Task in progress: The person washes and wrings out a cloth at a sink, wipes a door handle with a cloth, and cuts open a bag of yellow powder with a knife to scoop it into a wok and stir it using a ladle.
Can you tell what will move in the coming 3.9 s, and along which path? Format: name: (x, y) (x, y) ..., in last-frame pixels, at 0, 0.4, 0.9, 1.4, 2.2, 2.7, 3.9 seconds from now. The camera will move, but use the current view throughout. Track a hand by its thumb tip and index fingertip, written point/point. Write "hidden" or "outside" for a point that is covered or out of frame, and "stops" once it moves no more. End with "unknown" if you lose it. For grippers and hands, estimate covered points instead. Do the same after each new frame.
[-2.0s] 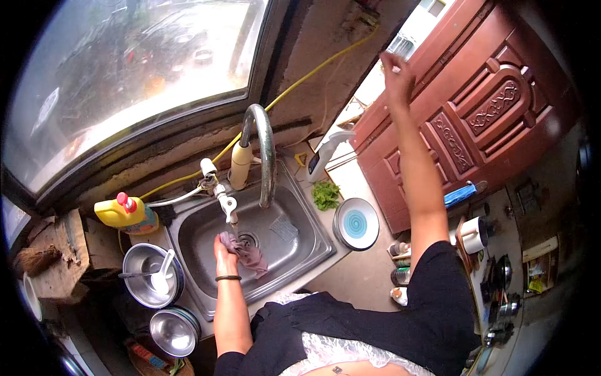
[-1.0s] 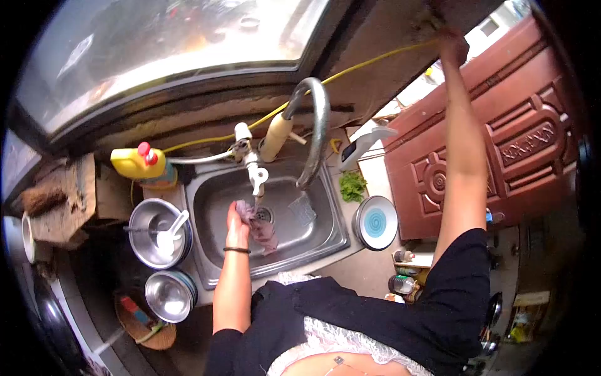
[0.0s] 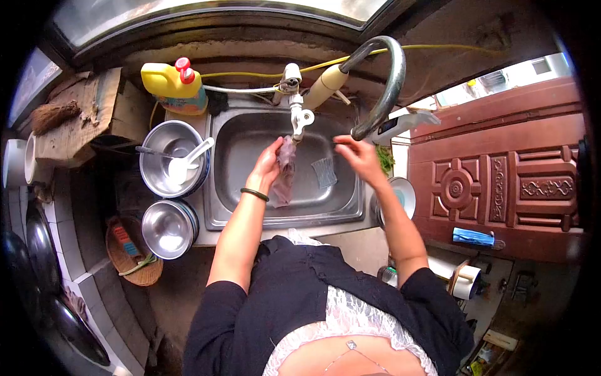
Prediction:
pink cloth: (285, 169) (285, 175) (288, 176) (281, 163) (312, 160) (304, 163) (279, 160)
left hand: (283, 140)/(290, 141) (288, 159)/(290, 150) (281, 140)/(287, 147) (257, 128)/(262, 140) (285, 177)/(279, 169) (260, 143)/(255, 150) (269, 152)/(281, 156)
right hand: (342, 147)/(340, 139) (297, 151)/(297, 152) (285, 148)/(289, 150) (286, 146)/(291, 147) (335, 150)/(326, 141) (352, 143)/(342, 137) (278, 164)/(284, 165)

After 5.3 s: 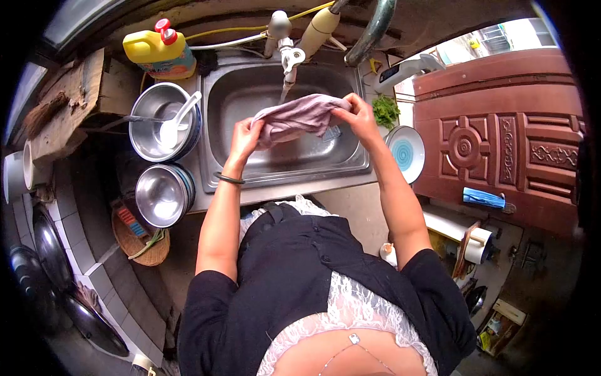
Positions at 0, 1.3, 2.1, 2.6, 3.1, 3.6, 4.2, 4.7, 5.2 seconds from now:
pink cloth: (297, 118) (338, 101) (276, 143) (277, 137) (269, 130) (256, 142) (252, 137) (270, 132) (277, 155)
left hand: (262, 121)/(265, 124) (320, 160)/(317, 153) (243, 136)/(251, 134) (244, 138)/(234, 131) (249, 153)/(243, 150) (228, 139)/(222, 130) (236, 120)/(234, 115) (237, 121)/(233, 120) (253, 145)/(251, 139)
right hand: (333, 110)/(340, 108) (376, 87)/(351, 74) (305, 131)/(299, 129) (317, 118)/(307, 117) (275, 116)/(270, 107) (278, 134)/(269, 124) (289, 145)/(277, 135) (306, 117)/(303, 117) (300, 87)/(302, 64)

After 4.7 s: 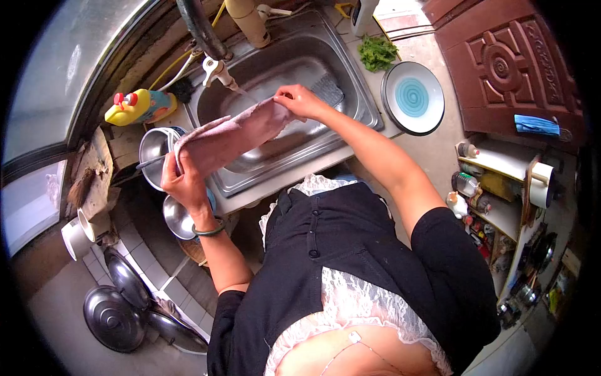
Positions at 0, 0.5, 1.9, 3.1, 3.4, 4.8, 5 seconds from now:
pink cloth: (233, 136) (251, 152) (239, 147) (233, 139) (247, 140) (268, 120) (267, 127)
left hand: (183, 151)/(183, 149) (224, 154)/(223, 149) (225, 142)/(232, 135) (224, 129)/(234, 115) (237, 126)/(249, 112) (247, 96)/(262, 101) (252, 93)/(265, 98)
right hand: (275, 101)/(277, 101) (214, 96)/(200, 78) (111, 107)/(123, 114) (232, 153)/(222, 128) (247, 150)/(232, 123) (250, 93)/(260, 96) (253, 90)/(257, 91)

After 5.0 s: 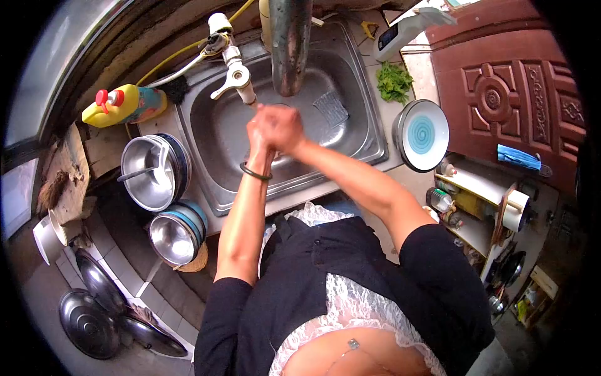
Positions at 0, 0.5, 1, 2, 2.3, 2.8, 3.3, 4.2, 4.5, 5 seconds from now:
pink cloth: (277, 150) (275, 152) (272, 153) (263, 135) (272, 142) (270, 136) (268, 134) (264, 130) (268, 145) (273, 133)
left hand: (262, 107)/(277, 115) (251, 114)/(264, 114) (254, 110)/(264, 116) (234, 113)/(248, 114) (244, 110)/(263, 117) (254, 110)/(262, 121) (240, 117)/(255, 118) (229, 109)/(250, 99) (228, 101)/(248, 85) (249, 101)/(265, 101)
right hand: (268, 106)/(271, 107) (252, 116)/(259, 118) (252, 117)/(255, 116) (259, 105)/(269, 112) (250, 106)/(261, 111) (250, 103)/(258, 106) (244, 128)/(249, 127) (260, 77)/(263, 61) (219, 111)/(228, 97) (264, 104)/(266, 97)

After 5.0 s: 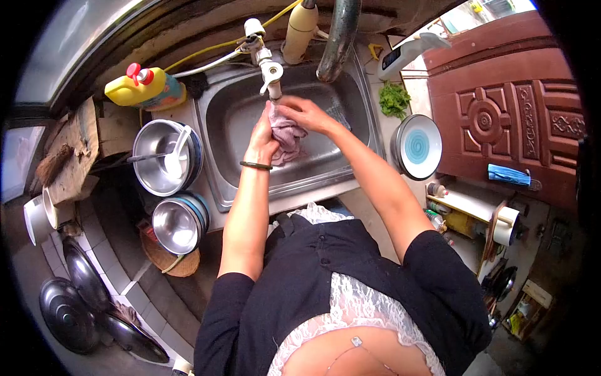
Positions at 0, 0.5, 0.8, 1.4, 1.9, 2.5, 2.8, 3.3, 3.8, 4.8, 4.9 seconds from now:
pink cloth: (286, 133) (281, 153) (279, 151) (287, 143) (283, 126) (282, 127) (283, 138) (269, 117) (270, 118) (268, 121) (275, 112)
left hand: (268, 102)/(282, 104) (267, 102)/(279, 108) (264, 102)/(277, 109) (268, 101)/(280, 108) (256, 109)/(265, 114) (267, 101)/(277, 106) (256, 92)/(272, 93) (254, 107)/(281, 107) (268, 108)/(276, 101) (269, 115)/(281, 116) (266, 110)/(281, 110)
right hand: (282, 105)/(283, 101) (267, 110)/(272, 108) (266, 115)/(271, 119) (270, 103)/(276, 107) (295, 96)/(295, 106) (277, 99)/(282, 102) (267, 95)/(273, 95) (268, 121)/(271, 118) (272, 111)/(274, 100) (269, 120)/(274, 117) (268, 118)/(271, 114)

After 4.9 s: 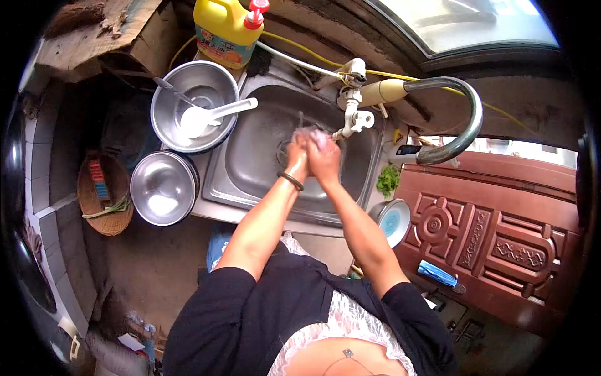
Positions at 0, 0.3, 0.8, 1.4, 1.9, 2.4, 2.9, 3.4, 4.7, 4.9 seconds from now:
pink cloth: (312, 139) (312, 141) (306, 147) (294, 132) (303, 138) (307, 132) (313, 138) (308, 143) (311, 123) (310, 139)
left hand: (301, 131)/(311, 139) (329, 144)/(323, 152) (285, 131)/(301, 141) (301, 126)/(310, 124) (314, 132)/(323, 132) (297, 119)/(311, 127) (302, 126)/(313, 137) (300, 123)/(309, 133) (310, 127)/(312, 129) (310, 125)/(317, 129)
right hand: (310, 142)/(313, 140) (332, 143)/(336, 141) (319, 135)/(314, 131) (310, 136)/(312, 124) (324, 120)/(319, 115) (306, 143)/(309, 133) (317, 137)/(317, 144) (321, 139)/(322, 144) (311, 134)/(314, 141) (322, 125)/(325, 131)

